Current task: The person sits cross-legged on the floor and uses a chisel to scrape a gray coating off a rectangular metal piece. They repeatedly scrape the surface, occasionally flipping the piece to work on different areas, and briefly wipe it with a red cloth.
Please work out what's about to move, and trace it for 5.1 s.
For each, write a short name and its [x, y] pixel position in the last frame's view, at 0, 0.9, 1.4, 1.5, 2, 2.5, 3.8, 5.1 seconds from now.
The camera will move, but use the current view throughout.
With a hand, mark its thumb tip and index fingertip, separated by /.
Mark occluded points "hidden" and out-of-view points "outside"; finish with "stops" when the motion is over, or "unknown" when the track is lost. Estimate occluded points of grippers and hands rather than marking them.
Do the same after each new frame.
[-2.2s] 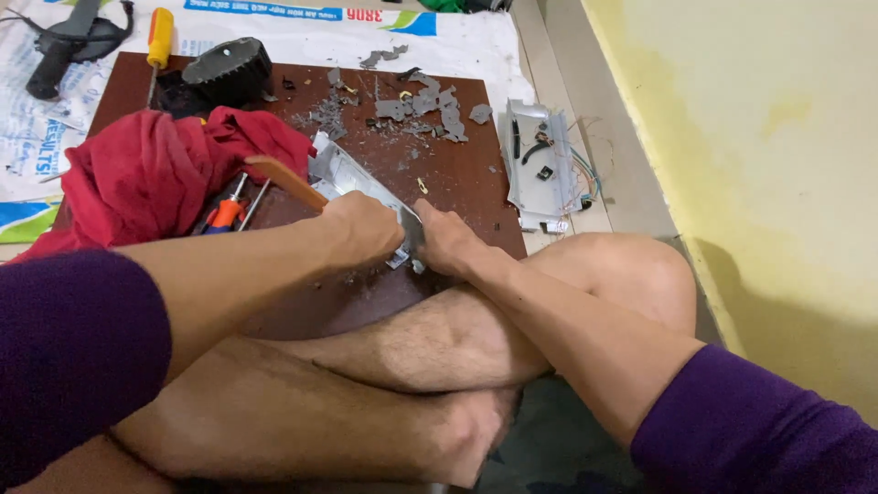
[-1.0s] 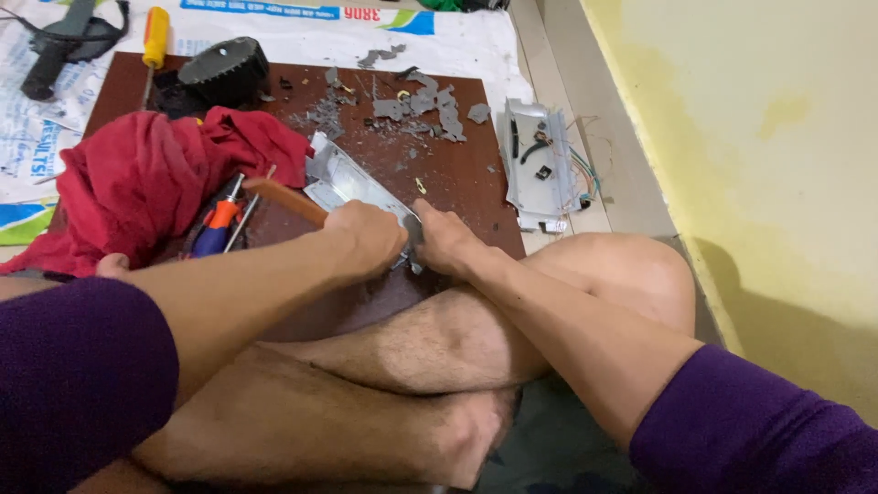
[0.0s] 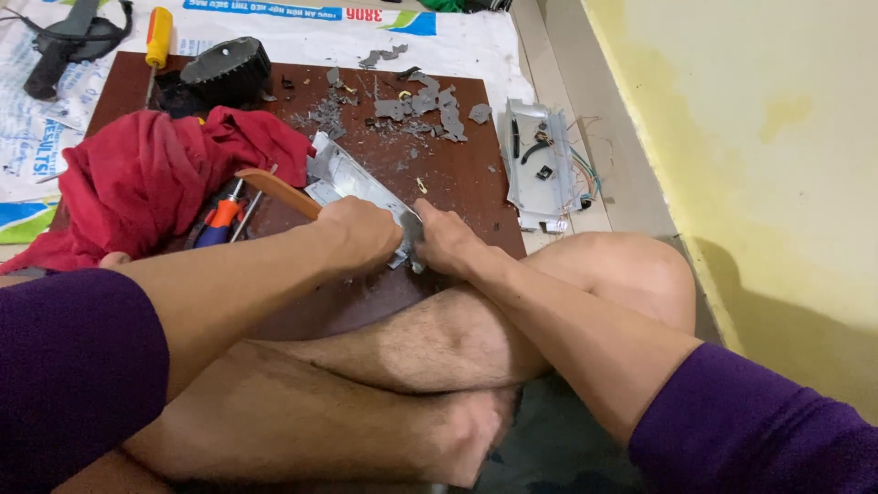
rectangular metal housing: [359, 185] [358, 188] [397, 180] [411, 177] [373, 184] [367, 182] [361, 180] [378, 177]
wooden-handled scraping tool: [302, 203] [293, 217] [293, 270] [282, 290] [272, 203] [292, 188] [276, 205] [261, 231]
left hand: [375, 241]/[366, 242] [373, 242]/[363, 247] [373, 246]/[372, 253] [361, 252]/[365, 262] [351, 228]/[350, 233] [363, 230]/[359, 238] [356, 225]/[353, 229] [364, 239]/[355, 242]
right hand: [416, 247]/[416, 223] [416, 245]/[416, 217] [424, 227]/[428, 204] [416, 236]/[430, 210] [417, 235]/[423, 215] [417, 235]/[417, 215] [421, 234]/[415, 216] [430, 225]/[427, 208]

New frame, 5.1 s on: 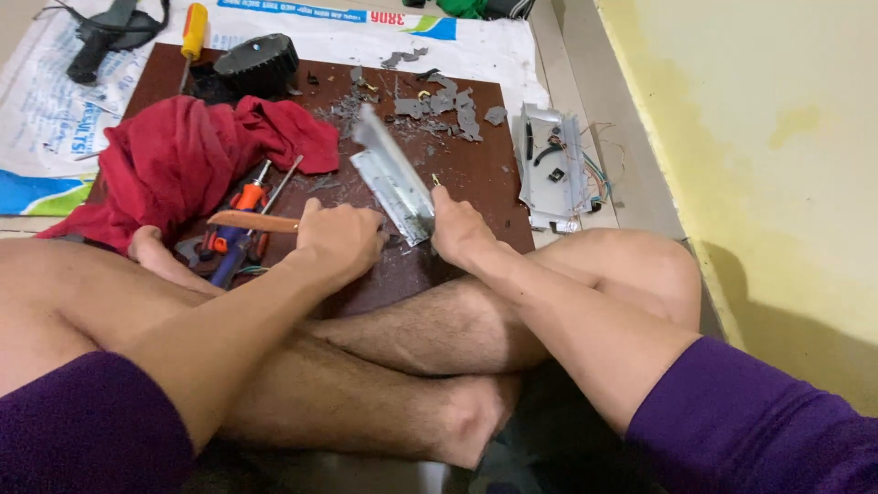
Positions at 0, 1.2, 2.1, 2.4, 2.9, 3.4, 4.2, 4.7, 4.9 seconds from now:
rectangular metal housing: [392, 178] [385, 174] [377, 174] stops
wooden-handled scraping tool: [279, 225] [321, 151] [310, 156] [311, 158] [287, 182] [300, 177] [296, 178] [297, 176] [292, 164]
left hand: [377, 237]/[367, 240] [381, 209]/[375, 217] [383, 221]/[369, 222] [386, 225]/[367, 221] [374, 216]/[364, 223] [374, 217]/[370, 226] [378, 224]/[365, 226] [373, 216]/[364, 224] [372, 209]/[360, 215]
right hand: [441, 227]/[438, 211] [440, 226]/[426, 204] [431, 224]/[420, 207] [433, 224]/[421, 208] [439, 224]/[424, 209] stops

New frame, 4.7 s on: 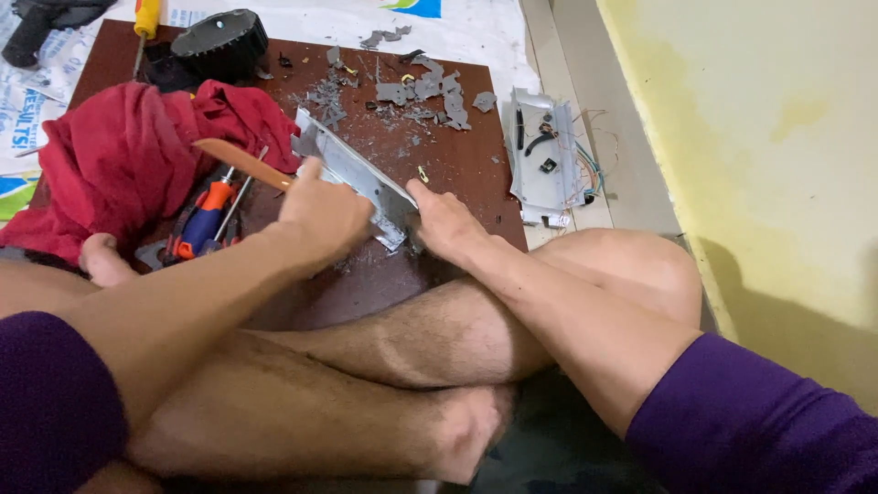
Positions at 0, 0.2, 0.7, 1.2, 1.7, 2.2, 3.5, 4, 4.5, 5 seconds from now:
rectangular metal housing: [355, 177] [355, 178] [354, 178] [358, 177] [360, 171] [358, 171] [394, 181] [375, 180] [372, 187] [372, 193]
wooden-handled scraping tool: [268, 174] [262, 162] [260, 197] [270, 185] [280, 168] [276, 174] [144, 236] hidden hidden hidden
blue-handled long screwdriver: [228, 218] [228, 218] [228, 218] [228, 218] [228, 218] [228, 218] [228, 218] [284, 202] [299, 232] [316, 265]
left hand: [350, 215]/[341, 224] [350, 208]/[337, 215] [356, 219]/[350, 227] [360, 223]/[357, 233] [369, 222]/[353, 223] [369, 224]/[352, 226] [226, 216]/[225, 225] [280, 210]/[292, 211] [306, 279]/[303, 278] [326, 258]/[332, 264]
right hand: [419, 223]/[408, 209] [418, 229]/[409, 208] [418, 223]/[410, 210] [416, 222]/[411, 207] [415, 224]/[410, 208] [413, 221]/[409, 206] [436, 225]/[441, 212] [433, 232]/[428, 212] [431, 234]/[423, 215] [433, 238]/[424, 218]

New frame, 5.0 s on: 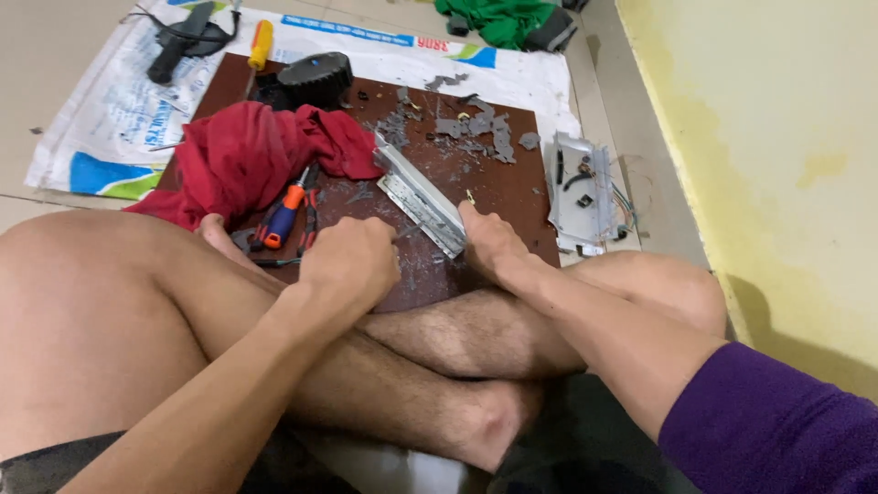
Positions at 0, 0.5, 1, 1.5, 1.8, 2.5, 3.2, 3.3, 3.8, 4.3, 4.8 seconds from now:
rectangular metal housing: [420, 199] [421, 196] [424, 190] [428, 188] [428, 195] [425, 195] [454, 167] [451, 169] [469, 168] [472, 163] [479, 163]
blue-handled long screwdriver: [391, 243] [403, 249] [413, 254] [422, 259] [411, 270] [408, 276] [358, 227] [376, 243] [469, 255] stops
red cloth: [254, 158] [254, 158] [254, 158] [254, 158] [254, 158] [254, 158] [254, 158] [254, 158] [321, 129] [363, 171] [381, 163]
left hand: [381, 250]/[384, 257] [405, 285]/[410, 291] [406, 292]/[410, 294] [397, 283]/[396, 284] [402, 283]/[407, 289] [396, 288]/[409, 300] [349, 251]/[356, 237] [354, 247]/[353, 240] [397, 167]/[393, 149] [434, 192]/[432, 171] [466, 208]/[462, 193]
right hand: [472, 244]/[464, 225] [472, 240]/[468, 224] [475, 237]/[469, 222] [475, 234]/[473, 219] [476, 234]/[475, 220] [472, 235]/[472, 219] [502, 219]/[500, 206] [504, 215]/[502, 207] [491, 207]/[487, 204] [489, 212]/[489, 206] [498, 223]/[501, 219]

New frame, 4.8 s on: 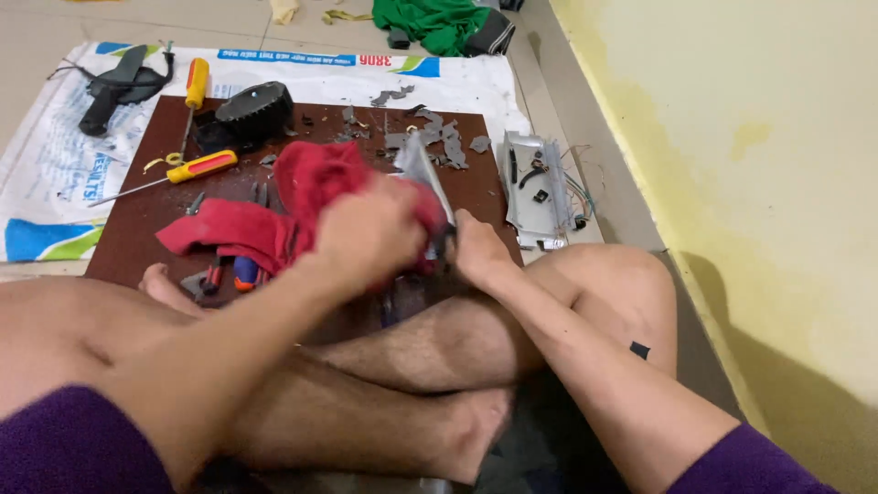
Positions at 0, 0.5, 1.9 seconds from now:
rectangular metal housing: [427, 185] [410, 194] [418, 193]
red cloth: [309, 203] [319, 214] [169, 194]
left hand: [412, 233]/[409, 218] [392, 233]/[383, 227] [274, 202]/[251, 192]

